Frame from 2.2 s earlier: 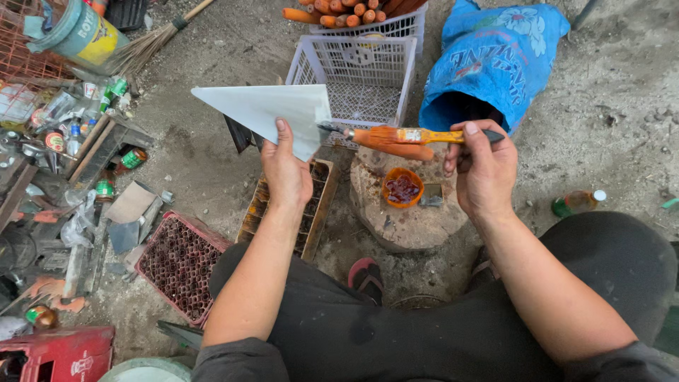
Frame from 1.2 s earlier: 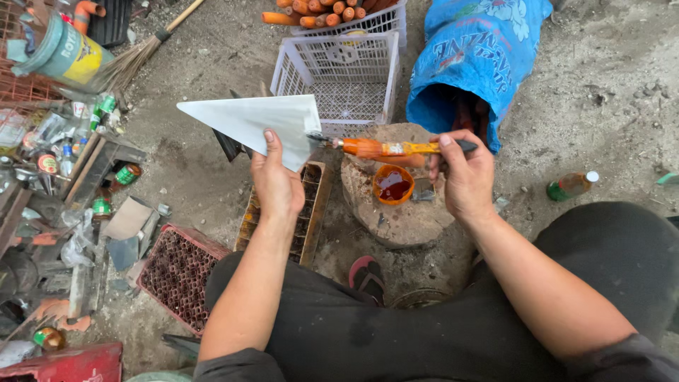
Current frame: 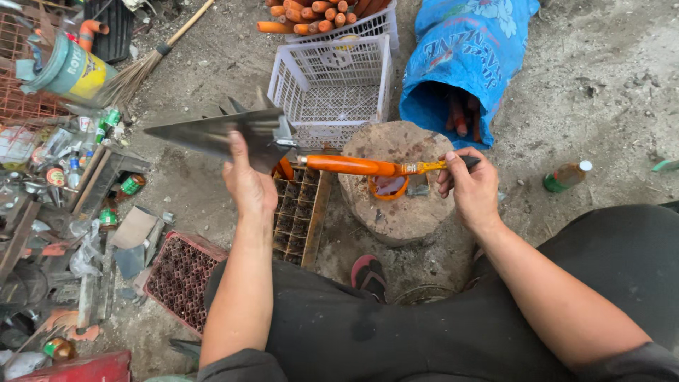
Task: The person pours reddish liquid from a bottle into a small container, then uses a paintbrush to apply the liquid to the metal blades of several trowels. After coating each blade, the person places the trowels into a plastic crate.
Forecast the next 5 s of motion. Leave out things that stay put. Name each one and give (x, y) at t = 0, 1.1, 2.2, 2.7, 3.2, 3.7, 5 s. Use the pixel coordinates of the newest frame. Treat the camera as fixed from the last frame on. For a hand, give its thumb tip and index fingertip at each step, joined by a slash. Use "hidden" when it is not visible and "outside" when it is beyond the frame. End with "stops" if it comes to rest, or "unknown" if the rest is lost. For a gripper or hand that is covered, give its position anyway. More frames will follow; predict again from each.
pointed trowel with glossy orange handle: (271, 141) (269, 153) (298, 160) (279, 166) (255, 172) (267, 139) (273, 161)
yellow paintbrush with black tip: (426, 167) (418, 167) (400, 170) (402, 170) (420, 171) (420, 173) (431, 159)
left hand: (236, 138)/(239, 129) (196, 124)/(234, 136) (238, 115)/(258, 137) (214, 125)/(239, 146) (187, 133)/(207, 157) (175, 141)/(187, 127) (195, 126)/(206, 133)
right hand: (450, 154)/(444, 161) (432, 158)/(431, 161) (421, 157)/(415, 162) (424, 160)/(418, 164) (438, 162)/(433, 168) (438, 159)/(434, 165) (451, 144)/(449, 151)

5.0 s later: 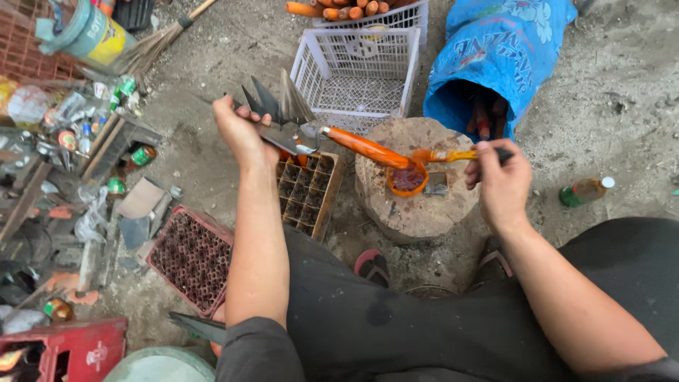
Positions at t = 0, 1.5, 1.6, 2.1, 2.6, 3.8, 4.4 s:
pointed trowel with glossy orange handle: (297, 141) (321, 141) (322, 139) (303, 133) (298, 137) (262, 98) (293, 99)
yellow paintbrush with black tip: (458, 155) (421, 155) (412, 156) (447, 166) (441, 165) (436, 165) (434, 163)
left hand: (225, 97)/(235, 106) (238, 82)/(258, 88) (241, 81)/(252, 89) (208, 93)/(217, 99) (199, 103)/(228, 110) (265, 107)/(266, 100) (300, 87)/(298, 81)
right hand: (482, 142)/(478, 149) (441, 160)/(440, 160) (431, 160)/(431, 161) (466, 168)/(465, 171) (458, 164)/(458, 168) (456, 165)/(456, 166) (444, 162)/(445, 163)

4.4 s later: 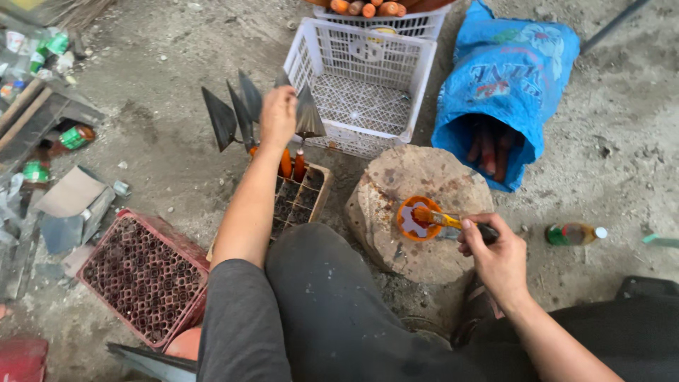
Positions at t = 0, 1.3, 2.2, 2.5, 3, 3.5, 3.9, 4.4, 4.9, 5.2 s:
yellow paintbrush with black tip: (452, 222) (475, 209) (484, 208) (454, 229) (421, 218) (244, 206) (218, 242) (222, 239) (223, 243) (231, 239)
small orange cup: (419, 219) (419, 219) (419, 219) (415, 221) (392, 204) (238, 206) (216, 251) (221, 250) (220, 253) (227, 249)
left hand: (294, 97)/(292, 90) (437, 136)/(434, 117) (401, 258)/(396, 184) (415, 253)/(412, 181) (395, 228)/(385, 166) (268, 219)/(212, 194) (243, 247)/(201, 246) (249, 243)/(204, 247) (252, 245)/(199, 246) (248, 250)/(198, 260)
right hand: (465, 224)/(465, 223) (494, 214)/(484, 207) (520, 204)/(521, 204) (473, 211)/(476, 211) (468, 239)/(454, 209) (468, 230)/(469, 205) (468, 241)/(475, 221) (456, 243)/(465, 223) (460, 242)/(468, 222) (480, 231)/(489, 208)

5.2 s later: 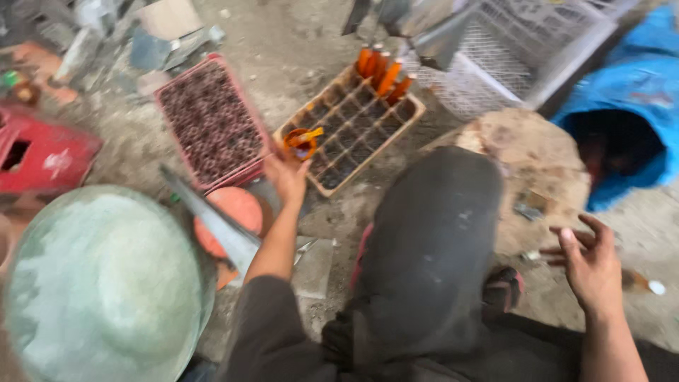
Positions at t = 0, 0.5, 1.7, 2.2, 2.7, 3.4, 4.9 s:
pointed trowel with dull orange handle: hidden hidden (523, 140) (445, 91) (500, 116) (548, 154) (465, 148)
small gray sandpaper piece: (530, 206) (530, 206) (530, 206) (523, 205) (560, 205) (573, 225) (625, 212)
left hand: (307, 162)/(262, 148) (325, 157)/(348, 165) (522, 38)/(530, 55) outside (502, 32)/(512, 21) (562, 114)/(568, 75) (421, 101)/(432, 96)
right hand: (566, 230)/(581, 215) (581, 167)/(586, 169) (572, 247)/(566, 219) (521, 222)/(528, 203) (570, 212)/(576, 209) (572, 213)/(589, 208) (623, 222)/(649, 211)

